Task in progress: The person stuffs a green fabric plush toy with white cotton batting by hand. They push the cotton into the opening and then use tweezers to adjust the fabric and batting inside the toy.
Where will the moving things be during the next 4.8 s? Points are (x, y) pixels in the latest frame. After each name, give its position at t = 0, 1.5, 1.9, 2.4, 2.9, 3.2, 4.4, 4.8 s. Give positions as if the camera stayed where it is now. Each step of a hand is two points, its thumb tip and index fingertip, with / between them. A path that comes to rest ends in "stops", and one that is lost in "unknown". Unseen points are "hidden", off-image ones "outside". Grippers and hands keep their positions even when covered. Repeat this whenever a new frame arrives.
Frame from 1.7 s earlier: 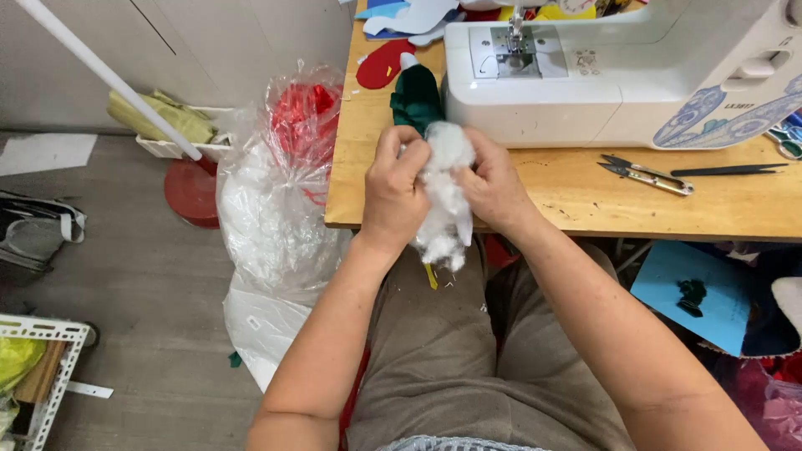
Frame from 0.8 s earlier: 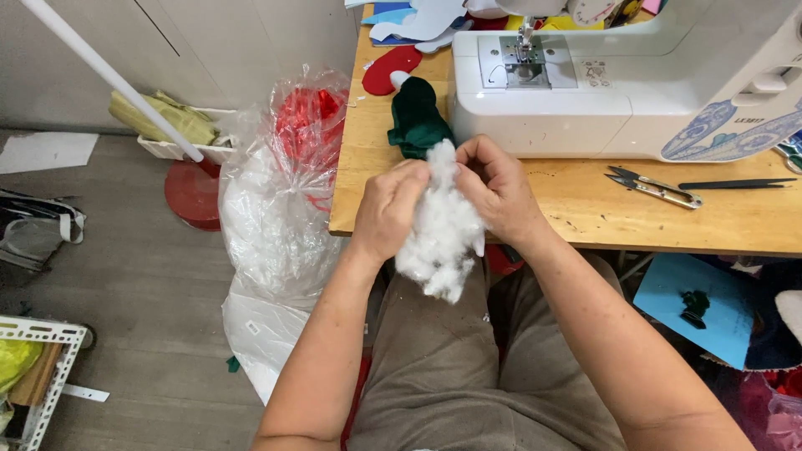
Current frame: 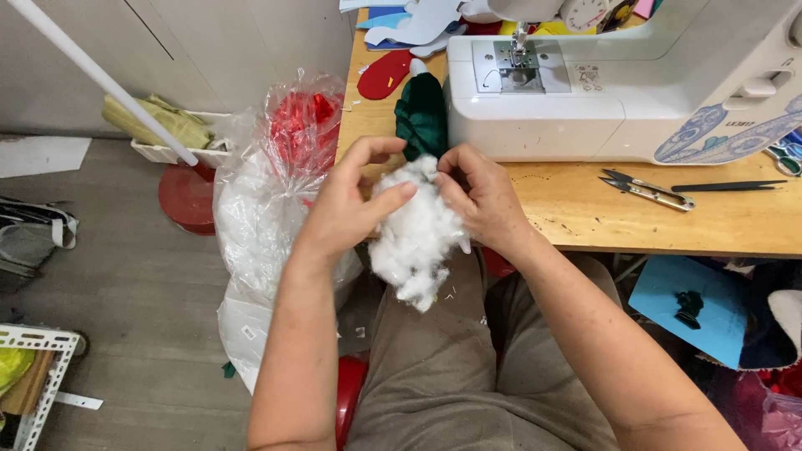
wad of white cotton batting: (417, 232) (437, 223) (424, 206) (430, 209) (428, 227) (427, 215) (426, 217) (428, 222)
left hand: (418, 192)/(406, 145) (451, 218)/(443, 174) (404, 184)/(413, 160) (433, 185)/(431, 163) (412, 169)/(411, 157) (437, 189)/(435, 155) (423, 174)/(413, 156) (425, 166)/(418, 151)

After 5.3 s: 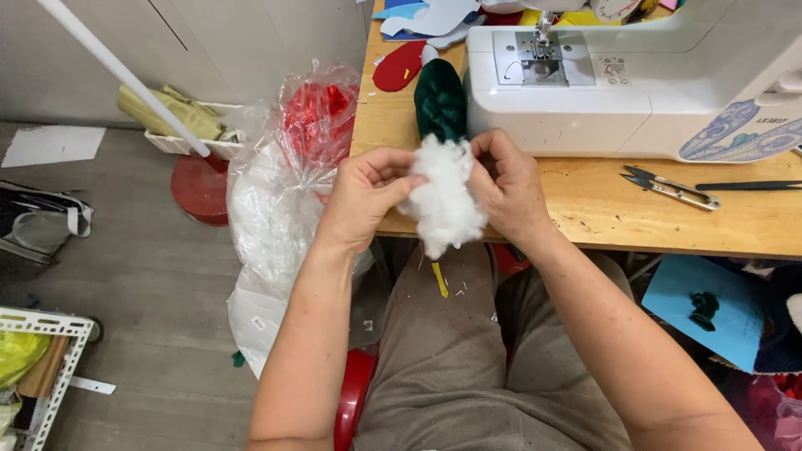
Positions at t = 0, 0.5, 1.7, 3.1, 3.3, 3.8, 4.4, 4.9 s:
wad of white cotton batting: (445, 197) (455, 202) (444, 187) (448, 181) (443, 188) (448, 187) (440, 199) (462, 194)
left hand: (427, 178)/(422, 154) (448, 167)/(435, 139) (437, 168)/(420, 124) (425, 175)/(440, 154) (433, 174)/(424, 132) (437, 167)/(442, 131) (420, 165)/(417, 139) (454, 175)/(456, 164)
right hand: (464, 155)/(467, 159) (461, 161)/(461, 163) (449, 167)/(453, 163) (462, 161)/(455, 159) (455, 169)/(452, 168) (461, 167)/(462, 166) (447, 172)/(448, 168) (472, 165)/(469, 163)

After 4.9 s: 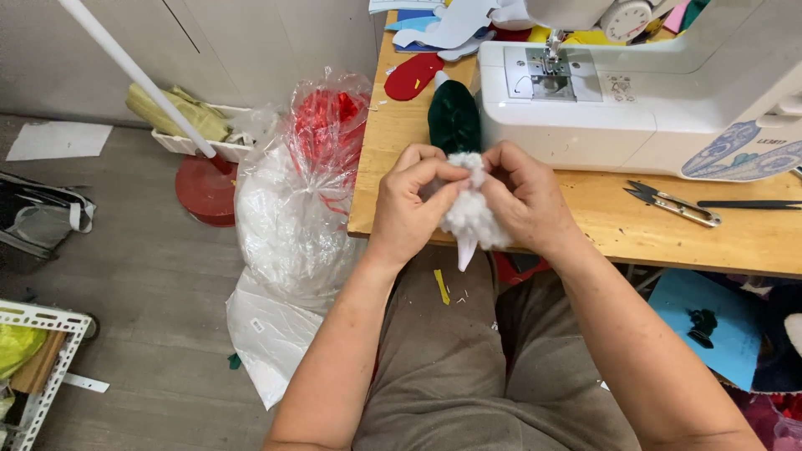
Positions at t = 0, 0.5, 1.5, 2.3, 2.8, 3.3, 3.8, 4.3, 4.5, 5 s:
green plush toy: (455, 121) (450, 122) (441, 130) (427, 126) (440, 138) (443, 129) (444, 117) (456, 107) (443, 115) (452, 107)
wad of white cotton batting: (471, 203) (458, 203) (437, 198) (440, 190) (448, 200) (424, 207) (411, 206) (432, 183) (434, 185) (438, 166)
left hand: (464, 183)/(467, 173) (449, 188)/(439, 149) (449, 188)/(439, 186) (424, 183)/(417, 154) (440, 187)/(432, 177) (437, 180)/(415, 135) (441, 172)/(405, 126) (439, 182)/(418, 144) (430, 178)/(415, 165) (457, 207)/(429, 156)
right hand: (481, 175)/(478, 173) (474, 180)/(470, 179) (455, 186)/(455, 188) (460, 178)/(456, 180) (471, 186)/(468, 190) (439, 205)/(438, 205) (432, 207)/(429, 206) (450, 180)/(450, 185) (452, 181)/(451, 185) (457, 173)/(456, 177)

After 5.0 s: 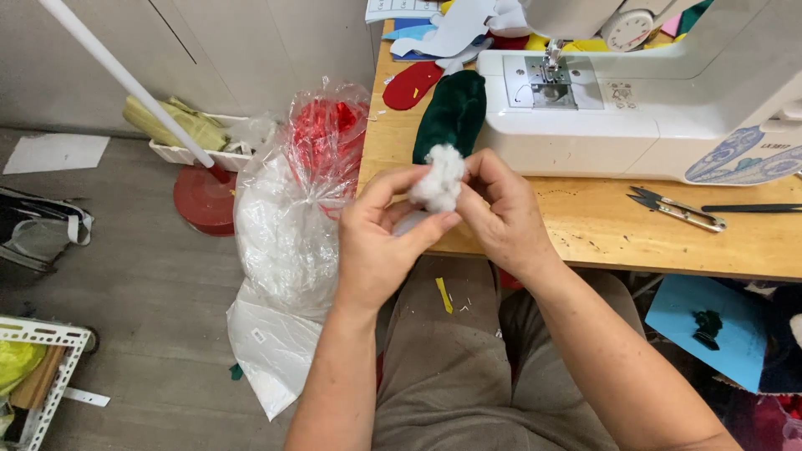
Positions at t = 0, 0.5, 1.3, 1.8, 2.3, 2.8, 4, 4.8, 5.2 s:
green plush toy: (451, 120) (445, 146) (429, 148) (466, 158) (463, 183) (497, 215) (522, 238) (550, 232) (543, 228)
wad of white cotton batting: (439, 179) (426, 199) (489, 193) (532, 194) (560, 197) (593, 218) (616, 262) (635, 235) (621, 225)
left hand: (459, 220)/(429, 170) (418, 188)/(418, 151) (455, 158)/(470, 146) (518, 183)/(511, 165) (484, 177)/(472, 145) (528, 193)/(513, 169) (531, 229)/(554, 209) (536, 226)/(526, 184) (521, 217)/(510, 185)
right hand: (458, 185)/(457, 189) (441, 211)/(443, 217) (512, 190)/(511, 190) (514, 244)/(502, 181) (530, 205)/(513, 235) (533, 238)/(501, 166) (538, 313)/(549, 169) (559, 270)/(599, 242) (563, 263)/(621, 233)

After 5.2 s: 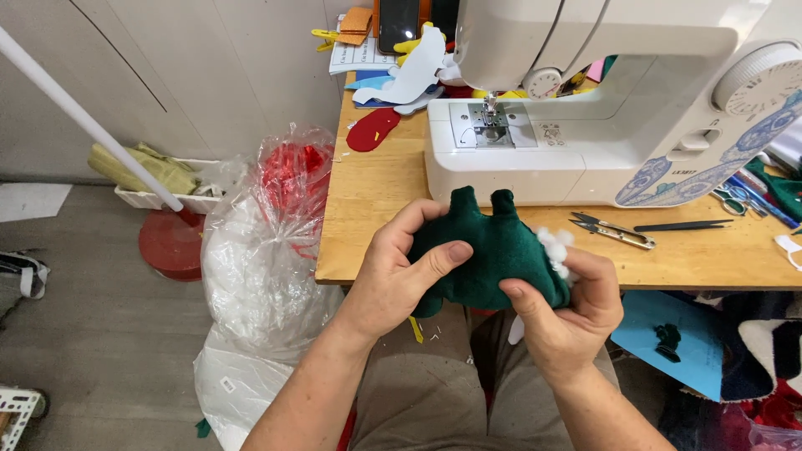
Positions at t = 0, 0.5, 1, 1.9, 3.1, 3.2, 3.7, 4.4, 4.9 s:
green plush toy: (489, 254) (476, 282) (484, 235) (508, 269) (536, 264) (535, 264) (544, 260) (541, 265) (540, 284)
wad of white cotton batting: (555, 248) hidden hidden (544, 257) hidden hidden (599, 259) (598, 262) (583, 271)
left hand: (465, 246)/(457, 218) (484, 280)/(477, 255) (482, 236)/(477, 200) (523, 263)/(519, 222) (534, 262)/(521, 194) (538, 264)/(513, 189) (515, 242)/(511, 220) (528, 244)/(532, 222) (544, 258)/(542, 244)
right hand: (510, 286)/(556, 255) (483, 340)/(472, 322) (486, 265)/(477, 186) (515, 326)/(498, 249) (539, 317)/(522, 245) (527, 328)/(519, 242) (527, 287)/(540, 261) (547, 302)/(552, 252) (544, 339)/(520, 285)

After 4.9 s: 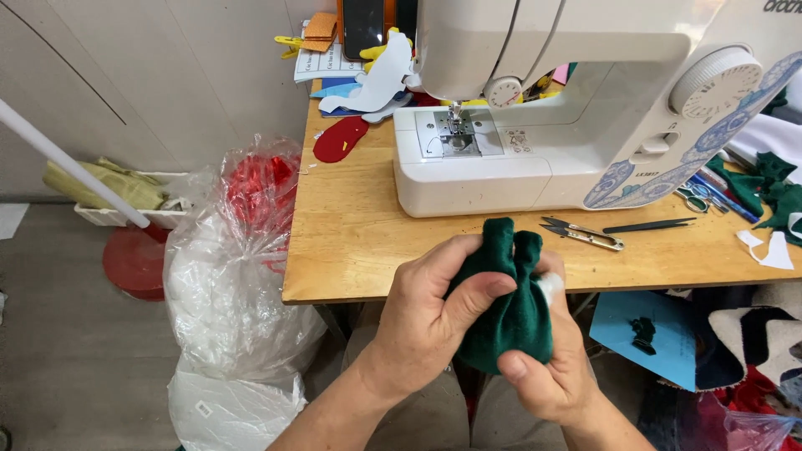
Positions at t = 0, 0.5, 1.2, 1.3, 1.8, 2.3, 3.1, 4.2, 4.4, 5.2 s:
green plush toy: (505, 303) (517, 291) (509, 302) (517, 303) (533, 300) (522, 309) (518, 302) (526, 291) (516, 295) (501, 297)
wad of white cotton batting: (549, 286) (554, 269) (555, 295) (563, 294) (604, 291) (566, 284) (566, 281) (587, 281) (574, 269) (546, 274)
left hand: (505, 279)/(506, 261) (518, 290)/(472, 296) (492, 270)/(502, 241) (507, 278)/(512, 267) (505, 276)/(508, 255) (521, 292)/(513, 272) (506, 275)/(502, 273) (511, 275)/(504, 247) (515, 277)/(503, 253) (524, 290)/(516, 260)
right hand: (512, 360)/(488, 302) (513, 342)/(504, 264) (505, 380)/(513, 267) (511, 386)/(522, 256) (519, 353)/(595, 301) (518, 368)/(525, 265) (535, 343)/(526, 265) (535, 331)/(537, 274) (524, 336)/(587, 294) (513, 366)/(482, 273)

